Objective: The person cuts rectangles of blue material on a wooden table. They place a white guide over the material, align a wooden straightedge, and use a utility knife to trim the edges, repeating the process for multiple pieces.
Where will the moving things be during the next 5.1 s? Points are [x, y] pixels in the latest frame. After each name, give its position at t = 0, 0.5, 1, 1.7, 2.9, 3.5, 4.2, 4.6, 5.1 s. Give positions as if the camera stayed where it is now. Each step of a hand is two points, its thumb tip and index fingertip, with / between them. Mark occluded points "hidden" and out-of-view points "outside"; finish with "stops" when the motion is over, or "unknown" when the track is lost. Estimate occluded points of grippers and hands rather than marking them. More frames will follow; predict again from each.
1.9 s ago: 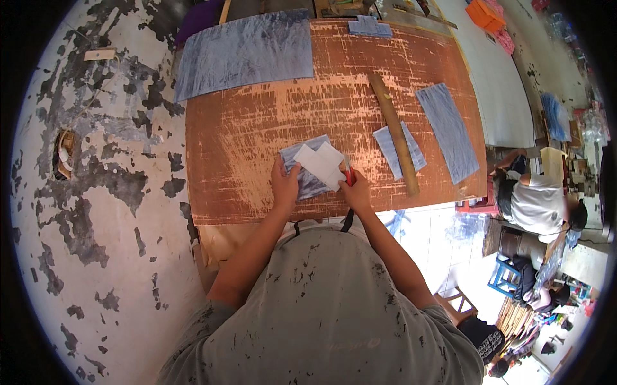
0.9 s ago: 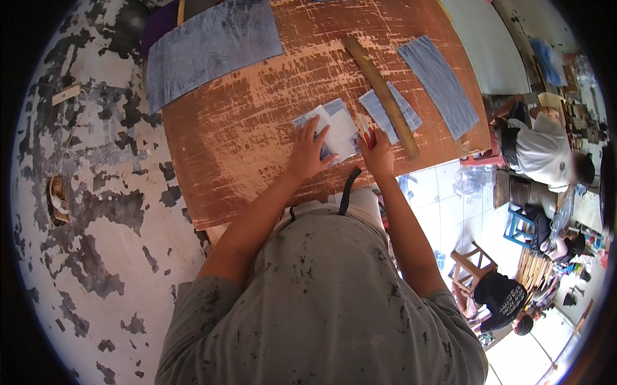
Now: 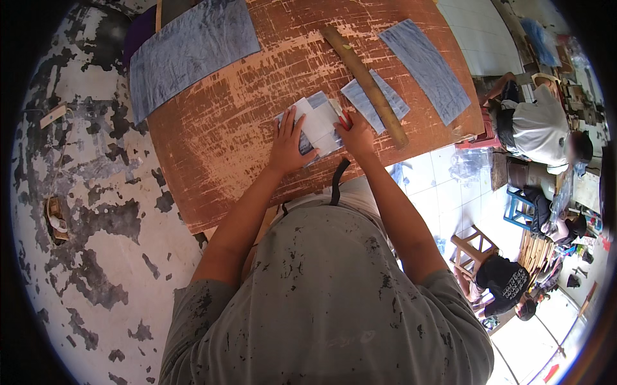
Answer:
red utility knife: [343, 117] [345, 118] [344, 117] [343, 120] [351, 163] [342, 111] stops
long brown straightedge: [367, 84] [367, 84] [367, 84] [367, 84] [316, 112] [317, 119] [311, 121] [294, 131] [294, 132]
left hand: [318, 150]/[303, 115] [321, 153]/[304, 116] [321, 155]/[302, 116] [321, 155]/[302, 116] [321, 153]/[301, 118] [322, 154]/[302, 118] [323, 152]/[303, 110] [310, 161]/[282, 123] [310, 163]/[300, 123]
right hand: [335, 127]/[345, 121] [338, 128]/[348, 120] [337, 127]/[347, 117] [338, 129]/[347, 119] [341, 171]/[354, 157] [331, 119]/[342, 110] stops

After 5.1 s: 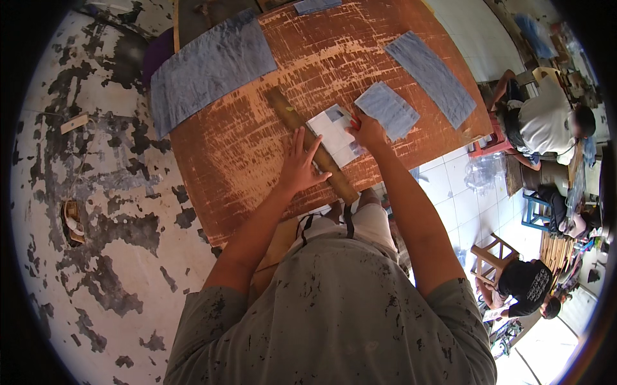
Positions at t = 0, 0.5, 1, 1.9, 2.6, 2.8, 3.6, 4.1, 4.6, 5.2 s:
red utility knife: [354, 120] [352, 122] [352, 121] [355, 126] [341, 144] stops
right hand: [345, 131]/[355, 119] [344, 130]/[354, 119] [344, 131]/[354, 120] [348, 133]/[356, 123] [338, 154]/[345, 134] stops

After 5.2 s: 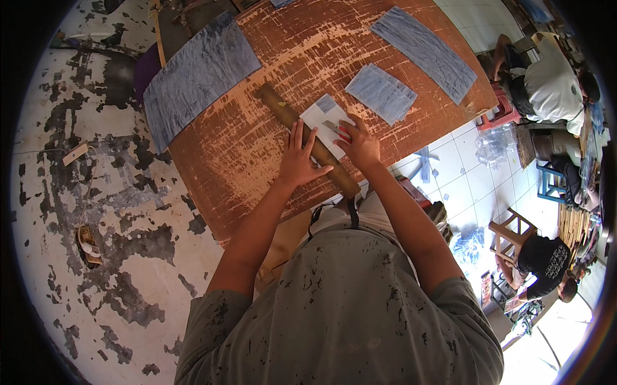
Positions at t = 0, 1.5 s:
left hand: [331, 168]/[316, 127] [331, 168]/[302, 122]

